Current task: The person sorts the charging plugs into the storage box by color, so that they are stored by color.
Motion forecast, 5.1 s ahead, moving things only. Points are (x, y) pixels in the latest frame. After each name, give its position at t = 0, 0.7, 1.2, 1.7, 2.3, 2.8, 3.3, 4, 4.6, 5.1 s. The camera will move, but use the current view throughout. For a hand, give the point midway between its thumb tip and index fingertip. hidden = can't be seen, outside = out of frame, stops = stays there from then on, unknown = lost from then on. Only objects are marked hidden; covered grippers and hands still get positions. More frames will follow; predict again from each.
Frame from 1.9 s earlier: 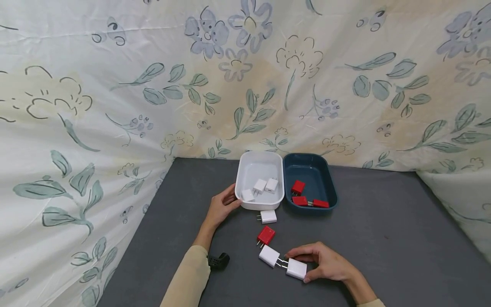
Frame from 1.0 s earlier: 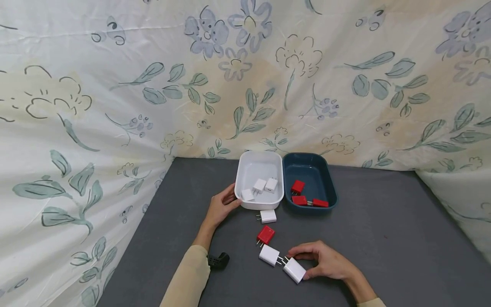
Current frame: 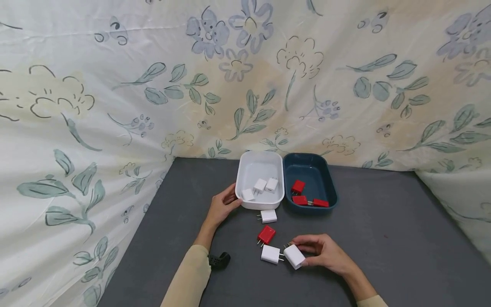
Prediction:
white charging plug: (295, 257) (292, 248) (288, 241) (285, 234) (282, 227) (281, 219) (279, 214) (276, 207) (273, 201) (274, 194)
right hand: (301, 251) (300, 244) (295, 237) (291, 230) (289, 223) (287, 217) (285, 212) (282, 205) (279, 200) (279, 194)

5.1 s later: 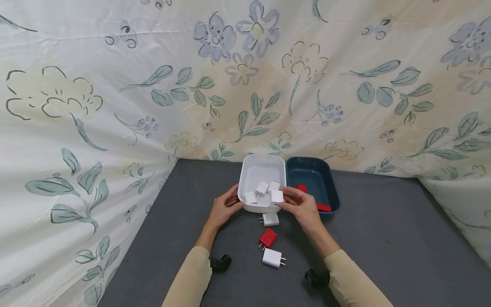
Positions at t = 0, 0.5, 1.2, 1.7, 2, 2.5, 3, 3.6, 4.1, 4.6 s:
white charging plug: (277, 197) (271, 194) (269, 187) (268, 182) (269, 180) (271, 175) (271, 172) (262, 187) stops
right hand: (282, 196) (275, 193) (273, 186) (272, 181) (273, 179) (275, 174) (274, 171) (271, 171) (273, 174) (274, 176)

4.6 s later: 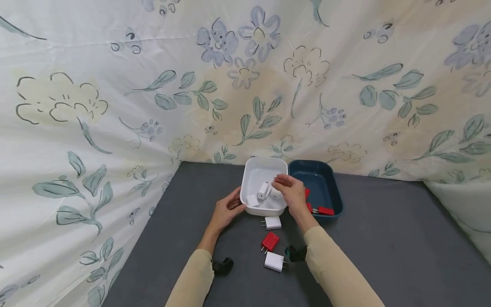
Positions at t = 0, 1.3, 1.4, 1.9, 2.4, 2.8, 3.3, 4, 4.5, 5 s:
right hand: (276, 179) (274, 194) (274, 195) (277, 203) (278, 210) (281, 214) (281, 218) (280, 223) (277, 225) (275, 229)

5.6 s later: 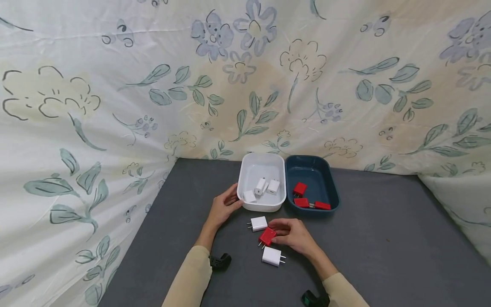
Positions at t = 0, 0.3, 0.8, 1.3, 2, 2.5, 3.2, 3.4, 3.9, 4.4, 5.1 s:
red charging plug: (268, 236) (268, 236) (267, 237) (268, 238) (268, 237) (268, 236) (270, 231) (270, 229) (271, 225) (274, 220) (281, 210)
right hand: (272, 232) (271, 233) (270, 234) (271, 234) (272, 234) (273, 231) (275, 228) (275, 226) (277, 222) (280, 218) (287, 206)

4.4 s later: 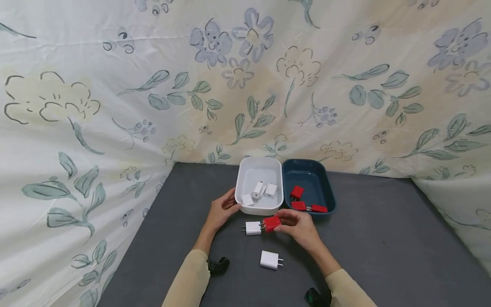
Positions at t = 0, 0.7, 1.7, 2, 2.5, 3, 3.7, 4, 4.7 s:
red charging plug: (272, 223) (279, 212) (292, 195) (294, 194) (301, 188) (307, 185) (312, 183) (313, 181) (316, 179)
right hand: (278, 220) (285, 209) (298, 193) (301, 191) (307, 186) (313, 183) (317, 181) (320, 178) (323, 176)

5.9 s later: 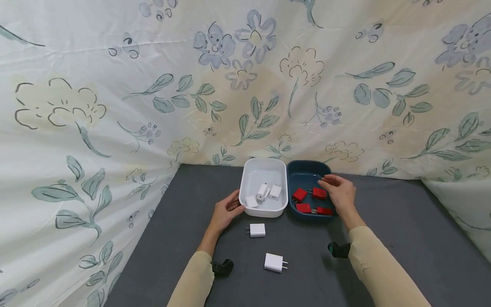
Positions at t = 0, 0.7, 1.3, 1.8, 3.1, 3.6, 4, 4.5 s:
right hand: (325, 177) (312, 181) (306, 184) (301, 188) (291, 205) (283, 210) (276, 215) (267, 223)

